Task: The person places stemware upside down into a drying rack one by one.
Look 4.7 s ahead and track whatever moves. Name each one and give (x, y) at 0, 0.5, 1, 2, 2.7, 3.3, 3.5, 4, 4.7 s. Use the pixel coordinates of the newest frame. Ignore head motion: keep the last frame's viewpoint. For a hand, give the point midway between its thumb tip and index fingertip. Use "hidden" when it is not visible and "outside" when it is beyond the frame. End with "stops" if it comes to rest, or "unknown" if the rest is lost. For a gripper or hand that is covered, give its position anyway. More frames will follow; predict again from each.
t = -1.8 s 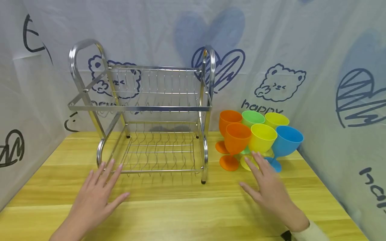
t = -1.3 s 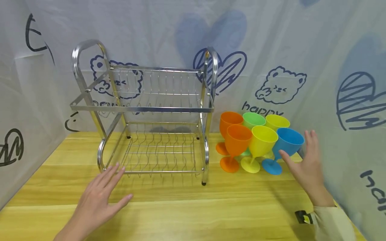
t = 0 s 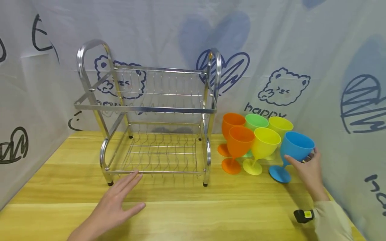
blue plastic goblet: (294, 151) (296, 151) (266, 157) (218, 179) (208, 187) (210, 179) (207, 168) (203, 155) (209, 157)
left hand: (146, 185) (148, 179) (158, 174) (196, 174) (202, 180) (194, 174) (187, 165) (177, 155) (183, 154)
right hand: (294, 148) (294, 147) (264, 153) (215, 177) (206, 183) (211, 180) (215, 176) (219, 165) (213, 150)

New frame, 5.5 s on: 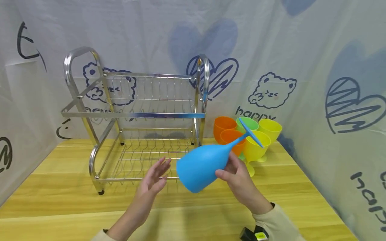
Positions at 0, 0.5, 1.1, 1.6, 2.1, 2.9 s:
blue plastic goblet: (210, 163) (228, 155) (233, 147) (238, 134) (234, 108) (163, 53)
left hand: (168, 164) (94, 141) (61, 96) (78, 96) (80, 98) (81, 98)
right hand: (212, 155) (228, 149) (231, 142) (238, 130) (233, 104) (169, 53)

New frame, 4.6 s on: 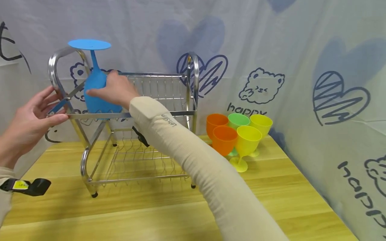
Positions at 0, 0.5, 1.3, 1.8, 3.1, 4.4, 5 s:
yellow plastic goblet: (247, 144) (247, 144) (247, 144) (247, 144) (247, 144) (251, 144) (231, 150)
left hand: (67, 101) (67, 102) (63, 104) (60, 124) (96, 158) (120, 164) (133, 164)
right hand: (102, 88) (99, 90) (125, 84) (215, 87) (250, 137) (252, 139) (232, 145)

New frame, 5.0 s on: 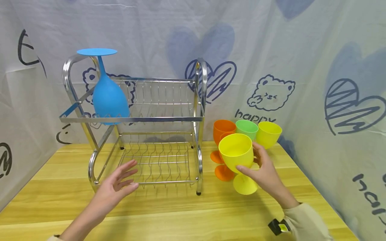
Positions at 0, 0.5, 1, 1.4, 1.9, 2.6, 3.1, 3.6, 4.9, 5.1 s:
yellow plastic goblet: (238, 157) (212, 170) (197, 181) (189, 187) (187, 187) (189, 171) (181, 162) (186, 165) (203, 132) (205, 122)
left hand: (139, 168) (153, 168) (168, 174) (177, 178) (178, 179) (165, 167) (159, 161) (166, 163) (93, 137) (63, 115)
right hand: (239, 152) (210, 165) (193, 178) (184, 185) (182, 185) (193, 174) (199, 171) (188, 164) (204, 135) (206, 126)

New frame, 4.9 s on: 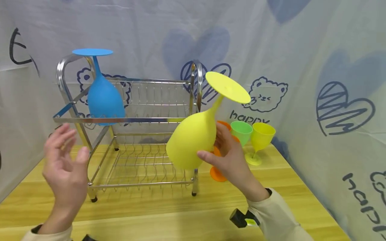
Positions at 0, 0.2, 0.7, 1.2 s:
yellow plastic goblet: (198, 132) (199, 123) (191, 103) (186, 88)
left hand: (87, 138) (57, 115) (64, 102) (71, 101)
right hand: (199, 136) (201, 126) (196, 107) (190, 93)

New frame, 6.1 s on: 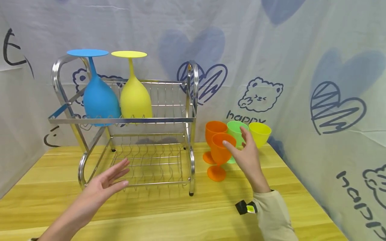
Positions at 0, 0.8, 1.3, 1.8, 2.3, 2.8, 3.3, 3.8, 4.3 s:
orange plastic goblet: (221, 151) (222, 151) (224, 152) (223, 156) (211, 162) (189, 173) (178, 183) (177, 186) (181, 174)
left hand: (131, 166) (146, 169) (149, 171) (150, 171) (155, 170) (162, 173) (170, 174) (171, 178) (161, 169)
right hand: (229, 133) (223, 143) (221, 147) (222, 151) (207, 157) (185, 171) (174, 181) (172, 184) (181, 176)

